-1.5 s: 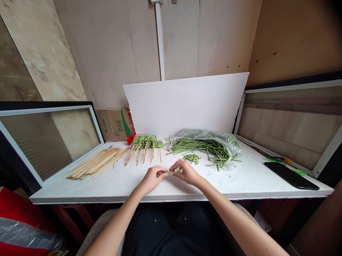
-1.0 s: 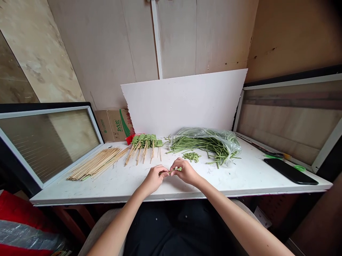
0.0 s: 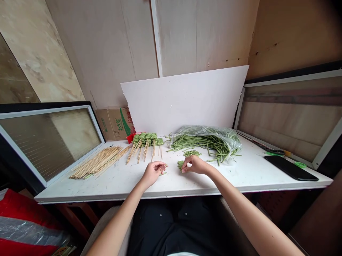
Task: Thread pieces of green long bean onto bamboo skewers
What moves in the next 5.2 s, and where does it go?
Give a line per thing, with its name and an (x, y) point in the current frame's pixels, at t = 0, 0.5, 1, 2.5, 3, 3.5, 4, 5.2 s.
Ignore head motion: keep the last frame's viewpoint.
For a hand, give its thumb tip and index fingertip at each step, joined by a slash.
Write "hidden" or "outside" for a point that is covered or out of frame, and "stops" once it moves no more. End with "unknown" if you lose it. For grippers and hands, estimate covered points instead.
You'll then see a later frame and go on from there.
green long bean piece: (163, 171) (163, 172) (166, 169) (168, 167) (148, 168) (152, 170) (154, 174) (168, 172)
green long bean piece: hidden hidden hidden hidden (186, 154) (186, 174) (183, 172) hidden
left hand: (167, 165)/(167, 167) (167, 166)/(168, 168) (171, 169)/(173, 166) (171, 163)/(171, 169) (152, 154)/(153, 159) (158, 159)/(159, 162) (161, 161)/(162, 162) (173, 170)/(170, 180)
right hand: (182, 173)/(182, 171) (184, 174)/(186, 171) (173, 172)/(171, 165) (172, 163)/(172, 166) (186, 154)/(186, 154) (187, 178)/(187, 175) (182, 175)/(184, 173) (173, 168)/(170, 171)

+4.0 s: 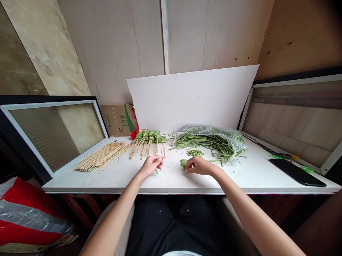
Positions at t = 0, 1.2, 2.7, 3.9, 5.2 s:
green long bean piece: (157, 170) (172, 169) (165, 171) (169, 168) (174, 170)
left hand: (165, 158)/(166, 159) (177, 167)/(173, 177) (172, 165)/(171, 171) (176, 166)/(174, 167) (177, 163)/(176, 171)
right hand: (185, 172)/(187, 171) (177, 166)/(174, 168) (188, 176)/(189, 174) (174, 165)/(175, 166) (177, 159)/(178, 163)

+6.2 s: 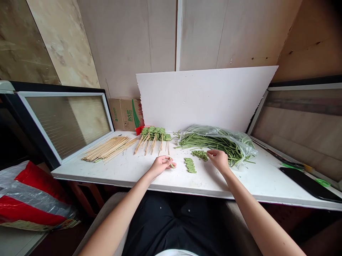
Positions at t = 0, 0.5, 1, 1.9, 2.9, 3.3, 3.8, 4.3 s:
bamboo skewer: hidden hidden hidden hidden (131, 128) (151, 142) (178, 162) (179, 163)
green long bean piece: (171, 164) (170, 165) (175, 163) (189, 156) (192, 155) (204, 151) stops
small green bean tip: (208, 152) (195, 150) hidden hidden hidden hidden hidden hidden
left hand: (175, 158)/(173, 160) (175, 160)/(173, 162) (177, 159)/(176, 160) (117, 158)/(116, 158) (123, 145)/(124, 145) (147, 153)/(149, 153) (165, 168)/(162, 175) (165, 168)/(162, 176)
right hand: (208, 153)/(207, 153) (196, 150)/(198, 153) (175, 165)/(175, 164) (190, 158)/(190, 158) (192, 157)/(192, 156) (206, 150)/(205, 151) (203, 156)/(200, 155) (206, 155)/(202, 155)

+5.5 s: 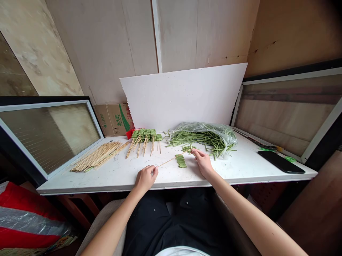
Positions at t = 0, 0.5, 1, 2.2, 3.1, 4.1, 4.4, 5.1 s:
green long bean piece: (191, 148) (191, 148) (191, 149) (190, 150) (190, 147) (191, 146) (190, 146) (179, 155)
left hand: (157, 168)/(155, 175) (156, 168)/(156, 174) (156, 167)/(155, 174) (153, 168)/(156, 172) (153, 170)/(156, 172) (149, 165)/(152, 166) (146, 172)/(153, 169) (148, 174)/(156, 172)
right hand: (193, 149)/(190, 150) (192, 150)/(191, 151) (193, 149)/(190, 150) (190, 150)/(189, 150) (191, 147)/(190, 149) (192, 146)/(190, 149) (191, 146)/(189, 148) (181, 155)/(180, 160)

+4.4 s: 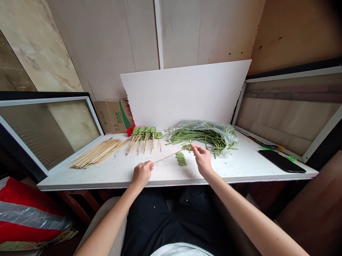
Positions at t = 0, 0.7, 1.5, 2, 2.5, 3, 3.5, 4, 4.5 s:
green long bean piece: (191, 144) (179, 153) (177, 154) (168, 153) (169, 154) (171, 157) stops
green long bean piece: (183, 165) hidden hidden (183, 165) (187, 156) (191, 149) stops
left hand: (146, 169)/(153, 167) (148, 171)/(156, 170) (157, 169)/(162, 169) (151, 163)/(154, 164) (152, 163)/(155, 164) (152, 165)/(155, 166) stops
right hand: (191, 144)/(190, 146) (181, 153)/(181, 158) (178, 155)/(177, 159) (182, 165)/(184, 163) (187, 154)/(185, 157) (192, 148)/(189, 150) stops

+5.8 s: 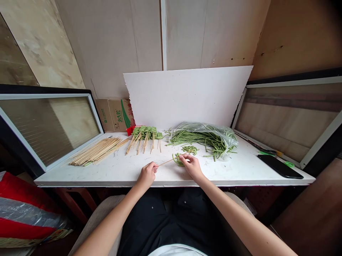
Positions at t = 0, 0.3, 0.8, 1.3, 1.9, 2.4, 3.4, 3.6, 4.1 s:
green long bean piece: (179, 157) (177, 159) (172, 155) (173, 155) (174, 158) stops
green long bean piece: (182, 165) (182, 165) (182, 165) (182, 165) (192, 150) (192, 151) (191, 151) (191, 151) (185, 156)
right hand: (179, 156)/(179, 161) (176, 158)/(178, 163) (182, 158)/(182, 159) (183, 163)/(182, 165) (194, 149)/(191, 152) (193, 150)/(191, 152) (193, 150)/(190, 151) (192, 150)/(190, 151) (185, 155)/(185, 156)

